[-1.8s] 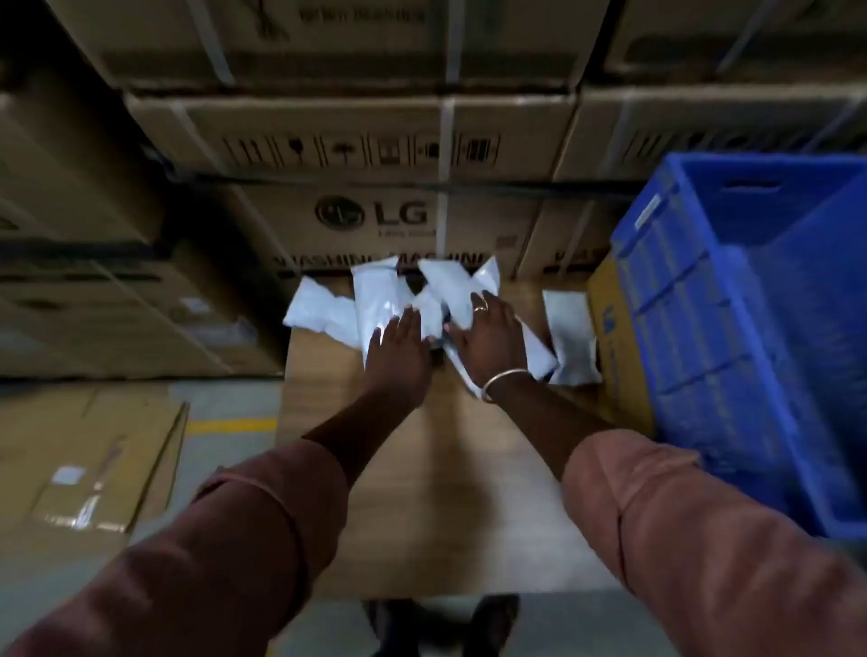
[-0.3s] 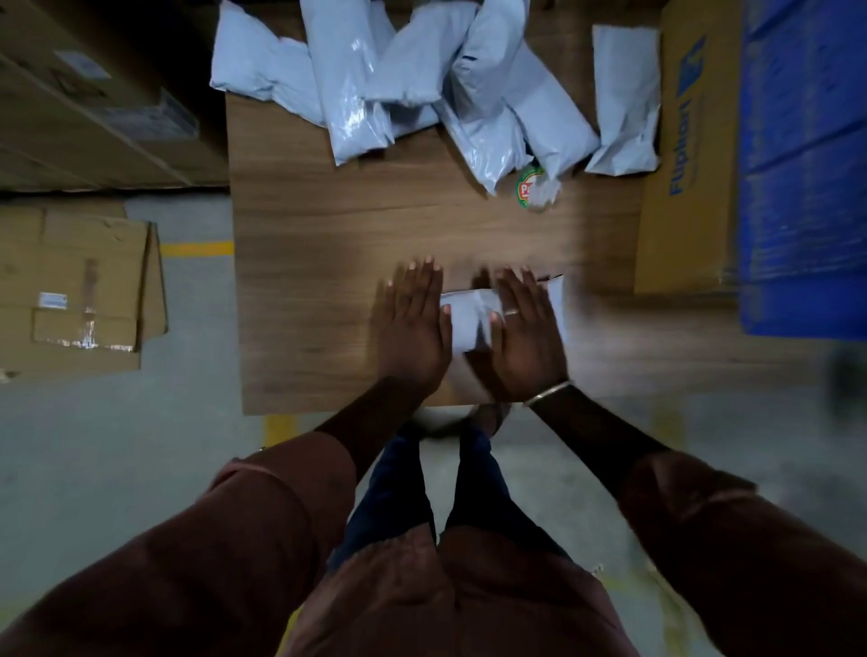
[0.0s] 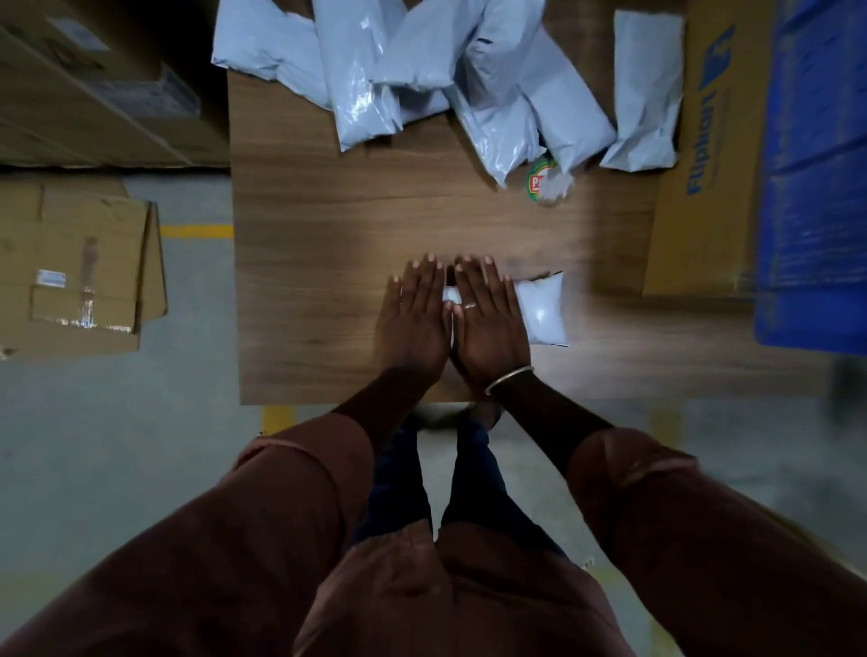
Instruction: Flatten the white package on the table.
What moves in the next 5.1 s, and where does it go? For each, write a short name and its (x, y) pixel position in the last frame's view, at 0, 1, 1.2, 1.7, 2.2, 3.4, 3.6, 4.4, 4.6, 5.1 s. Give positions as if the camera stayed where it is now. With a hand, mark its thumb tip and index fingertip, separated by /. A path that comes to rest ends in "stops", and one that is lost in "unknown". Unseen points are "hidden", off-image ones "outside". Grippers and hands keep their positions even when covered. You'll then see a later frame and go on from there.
left hand: (442, 303)/(434, 268) (445, 298)/(435, 261) (468, 295)/(462, 258) (477, 297)/(469, 260) (479, 297)/(471, 261) (443, 300)/(430, 264) (441, 300)/(429, 262) (455, 294)/(449, 257) (456, 295)/(450, 257) (457, 302)/(454, 287)
right hand: (460, 304)/(466, 266) (471, 299)/(476, 262) (518, 297)/(527, 258) (517, 301)/(529, 264) (520, 300)/(530, 266) (467, 301)/(486, 268) (474, 306)/(486, 267) (514, 297)/(526, 261) (514, 298)/(525, 262) (509, 303)/(511, 283)

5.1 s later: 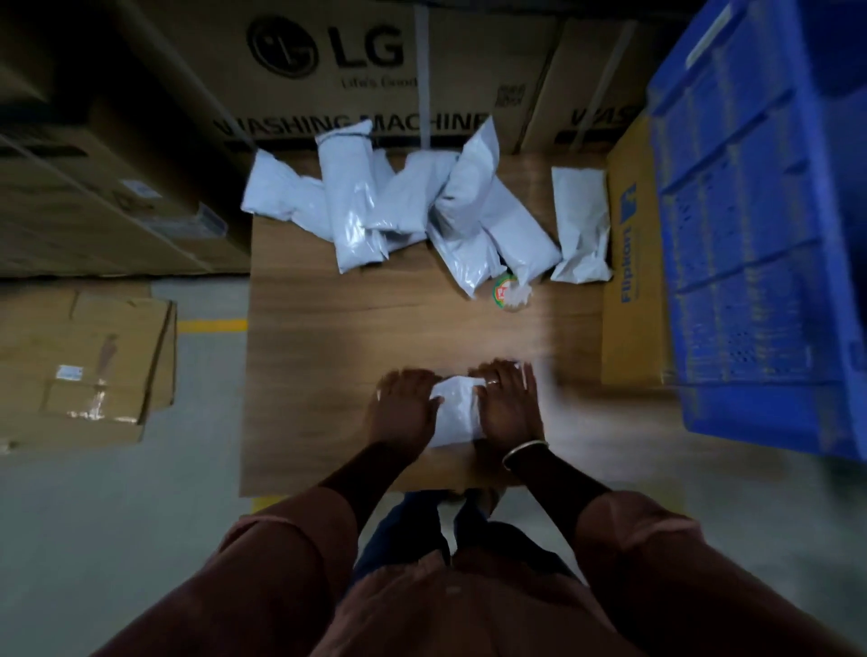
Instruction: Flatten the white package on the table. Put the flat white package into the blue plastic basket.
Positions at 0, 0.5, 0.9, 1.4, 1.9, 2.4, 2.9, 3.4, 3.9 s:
white plastic package: (455, 410) (467, 273) (826, 136) outside outside outside outside outside hidden
left hand: (437, 396)/(435, 382) (451, 251)/(456, 225) (667, 82)/(700, 74) outside outside outside outside outside (355, 147)/(355, 112)
right hand: (482, 395)/(484, 378) (521, 256)/(536, 247) (806, 152)/(837, 135) outside outside outside outside outside (416, 161)/(425, 119)

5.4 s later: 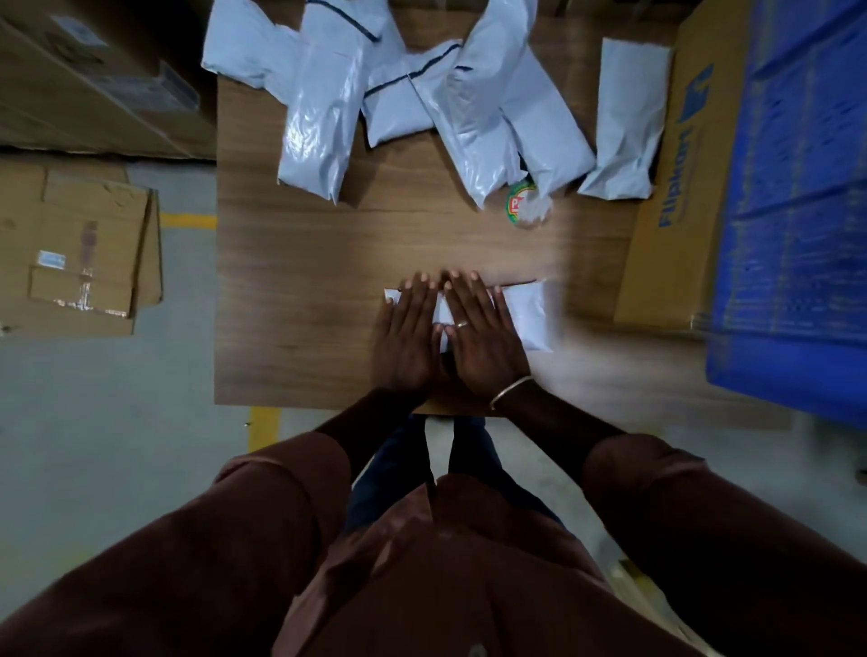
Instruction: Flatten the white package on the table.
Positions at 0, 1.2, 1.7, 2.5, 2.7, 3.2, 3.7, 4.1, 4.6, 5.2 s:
left hand: (434, 322)/(430, 286) (433, 318)/(430, 283) (450, 299)/(442, 264) (451, 298)/(439, 263) (450, 299)/(442, 266) (423, 300)/(416, 268) (424, 301)/(413, 267) (425, 297)/(415, 262) (441, 291)/(429, 257) (449, 298)/(444, 286)
right hand: (453, 325)/(453, 283) (451, 319)/(454, 284) (501, 305)/(517, 269) (500, 301)/(517, 269) (501, 303)/(517, 270) (452, 310)/(463, 270) (449, 306)/(463, 270) (458, 305)/(466, 267) (491, 303)/(508, 267) (491, 309)/(496, 284)

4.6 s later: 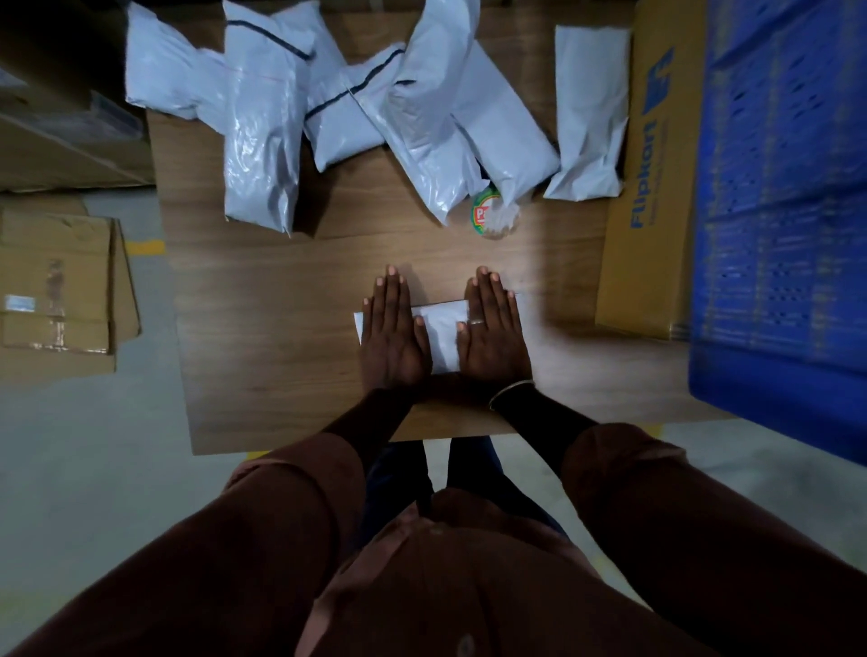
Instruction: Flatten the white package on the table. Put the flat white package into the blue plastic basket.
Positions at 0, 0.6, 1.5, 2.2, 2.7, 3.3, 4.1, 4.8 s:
white plastic package: (439, 337) (442, 340) outside outside outside (819, 125) (821, 126) outside
left hand: (411, 317)/(396, 281) (421, 323)/(415, 310) outside unknown
right hand: (466, 322)/(480, 281) (466, 327)/(469, 301) outside unknown

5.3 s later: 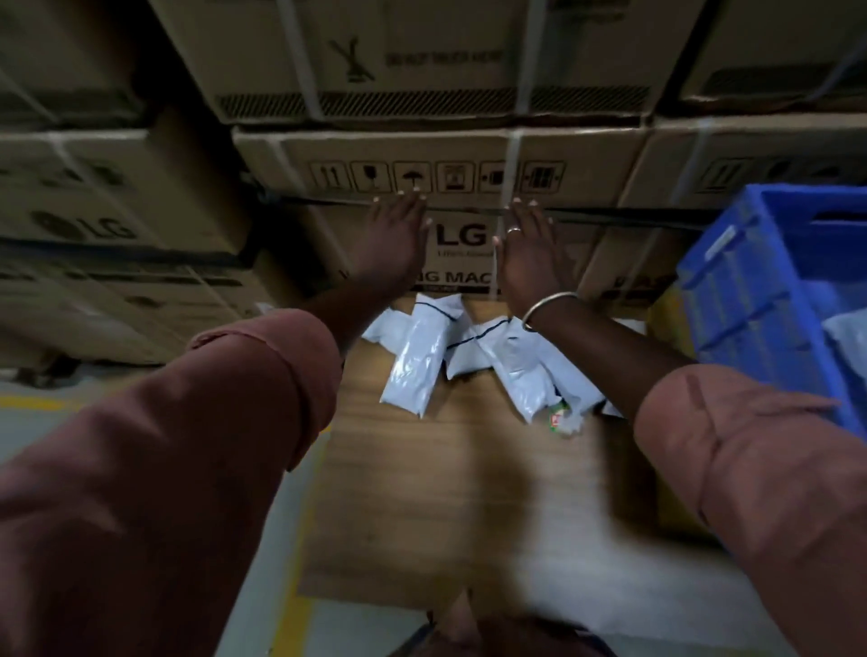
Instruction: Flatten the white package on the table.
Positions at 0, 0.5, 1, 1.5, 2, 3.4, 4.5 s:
white plastic package: (515, 352) (525, 325) (489, 461) (505, 495) (507, 507) stops
left hand: (426, 221)/(421, 202) (491, 334)/(493, 323) (461, 411)/(462, 411) (489, 492)/(477, 470) (487, 494)/(483, 462) (509, 491)/(501, 459) (488, 490)/(489, 468)
right hand: (503, 239)/(510, 210) (511, 340)/(534, 334) (535, 486)/(516, 455) (518, 488)/(520, 459) (512, 500)/(520, 465) (534, 496)/(545, 467) (545, 510)/(546, 505)

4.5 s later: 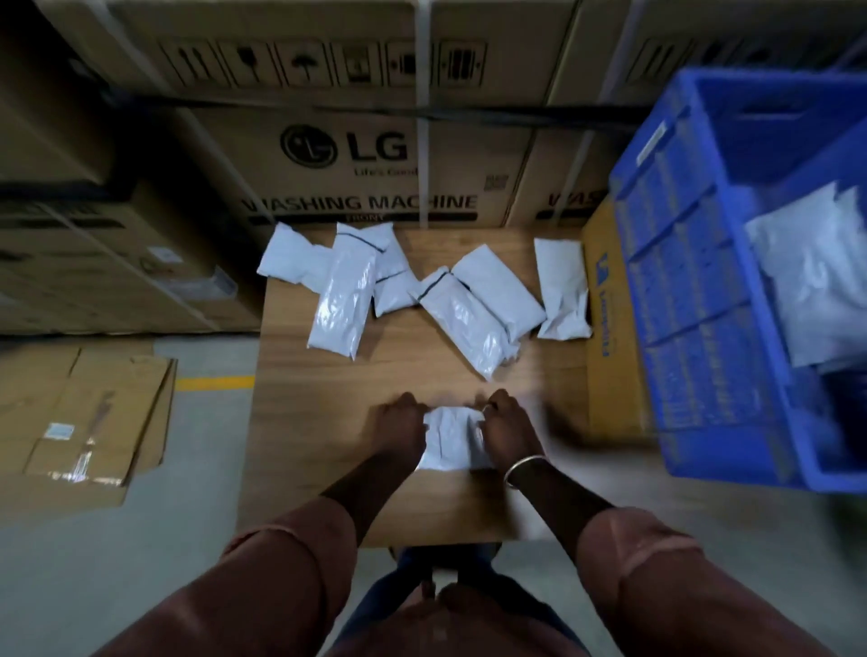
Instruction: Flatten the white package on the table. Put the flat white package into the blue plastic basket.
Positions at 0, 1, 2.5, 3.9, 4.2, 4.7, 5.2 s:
white plastic package: (454, 438) (577, 143) (820, 278) hidden hidden hidden hidden
glossy white package with black stripe: (465, 322) (465, 322) (465, 322) (465, 322) (459, 310) (450, 391) (457, 408)
left hand: (427, 424)/(428, 402) (509, 88)/(531, 84) (824, 239)/(827, 236) (368, 240)/(360, 213) (427, 324)/(426, 296) (424, 394)/(422, 380) (422, 400)/(427, 375)
right hand: (485, 436)/(485, 431) (667, 127)/(656, 112) outside (434, 230)/(441, 205) (465, 338)/(477, 316) (464, 408)/(459, 387) (450, 397)/(451, 369)

